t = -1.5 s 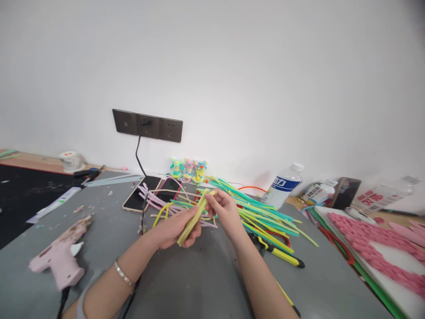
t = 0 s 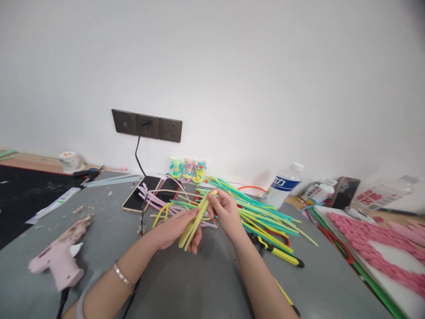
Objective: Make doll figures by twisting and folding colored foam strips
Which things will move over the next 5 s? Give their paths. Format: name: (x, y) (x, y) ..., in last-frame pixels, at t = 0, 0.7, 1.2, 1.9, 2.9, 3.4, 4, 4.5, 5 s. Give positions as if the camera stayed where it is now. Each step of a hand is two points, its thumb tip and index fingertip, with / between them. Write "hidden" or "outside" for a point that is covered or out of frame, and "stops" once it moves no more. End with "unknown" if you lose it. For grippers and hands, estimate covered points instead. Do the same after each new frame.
bundle of pale yellow strips: (195, 222) (197, 212) (197, 208) (197, 209) (195, 214) (191, 212) (196, 231) (193, 231) (197, 227)
left hand: (203, 206)/(200, 232) (203, 205)/(194, 224) (205, 209)/(192, 222) (204, 209)/(193, 223) (201, 206)/(200, 222) (200, 205)/(197, 210) (201, 208)/(199, 210) (201, 207)/(196, 211) (196, 200)/(196, 204)
right hand: (207, 193)/(207, 201) (206, 193)/(209, 187) (209, 194)/(206, 197) (211, 191)/(212, 194) (207, 196)/(210, 196) (197, 202)/(202, 196) (198, 202)/(202, 202) (193, 205)/(200, 205) (200, 197)/(203, 202)

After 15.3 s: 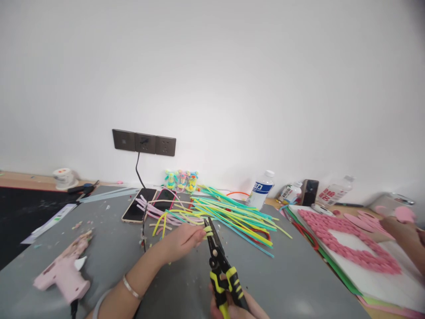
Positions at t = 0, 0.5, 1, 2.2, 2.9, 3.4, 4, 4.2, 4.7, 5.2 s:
bundle of pale yellow strips: (205, 231) (206, 231) (202, 226) (184, 223) (180, 216) (187, 218) (189, 221) (190, 222) (202, 225) (195, 243)
black and yellow pliers: hidden hidden (276, 263) (241, 233) stops
left hand: (205, 230)/(196, 246) (205, 230)/(196, 246) (204, 226)/(201, 235) (189, 204)/(190, 199) (185, 206)/(182, 197) (194, 207)/(197, 203) (200, 211)/(202, 209) (197, 209)/(202, 213) (173, 199)/(181, 197) (183, 201)/(186, 198)

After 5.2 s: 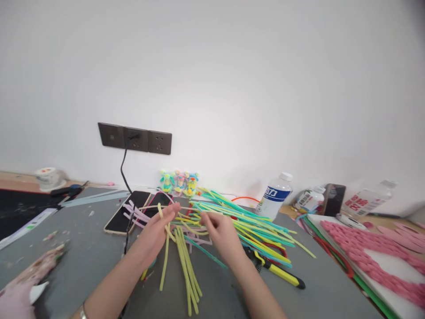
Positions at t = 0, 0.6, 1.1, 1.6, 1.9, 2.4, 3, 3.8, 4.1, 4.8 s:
bundle of teal strips: hidden hidden hidden hidden hidden hidden (235, 214) (235, 206) (235, 206) (217, 209)
left hand: (176, 210)/(180, 206) (173, 207)/(174, 200) (172, 204)/(178, 204) (166, 202)/(176, 211) (179, 210)/(185, 218) (178, 214)/(178, 202) (179, 215)/(178, 205) (180, 218)/(182, 208) (182, 221)/(184, 209) (190, 226)/(192, 212)
right hand: (201, 212)/(202, 230) (226, 216)/(223, 214) (218, 218)/(217, 220) (226, 216)/(223, 216) (228, 220)/(225, 220) (227, 214)/(224, 213) (222, 215)/(220, 214) (234, 205)/(230, 202) (232, 203)/(229, 205) (214, 215)/(207, 224)

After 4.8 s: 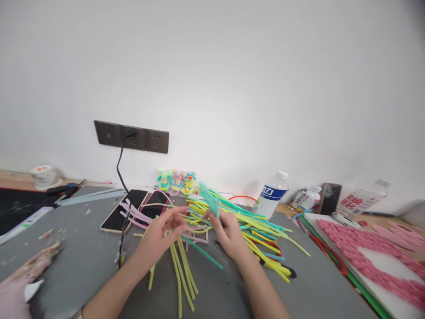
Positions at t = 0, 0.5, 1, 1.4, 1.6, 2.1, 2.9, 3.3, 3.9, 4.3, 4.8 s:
bundle of teal strips: (214, 207) (191, 226) (191, 227) (194, 220) (189, 223) (188, 227) (174, 219) (172, 204) (141, 214) stops
left hand: (186, 224)/(189, 211) (188, 223)/(186, 238) (187, 222)/(186, 240) (184, 219)/(184, 233) (185, 221)/(186, 224) (186, 223)/(186, 224) (174, 209)/(172, 214) (154, 197)/(151, 201) (161, 197)/(156, 222) (155, 197)/(150, 217) (160, 199)/(155, 216)
right hand: (210, 214)/(203, 222) (188, 230)/(190, 242) (188, 229)/(189, 245) (193, 218)/(198, 234) (190, 223)/(197, 241) (188, 227)/(190, 244) (189, 227)/(195, 240) (217, 208)/(220, 219) (193, 236)/(193, 238) (222, 230)/(216, 223) (224, 218)/(220, 212)

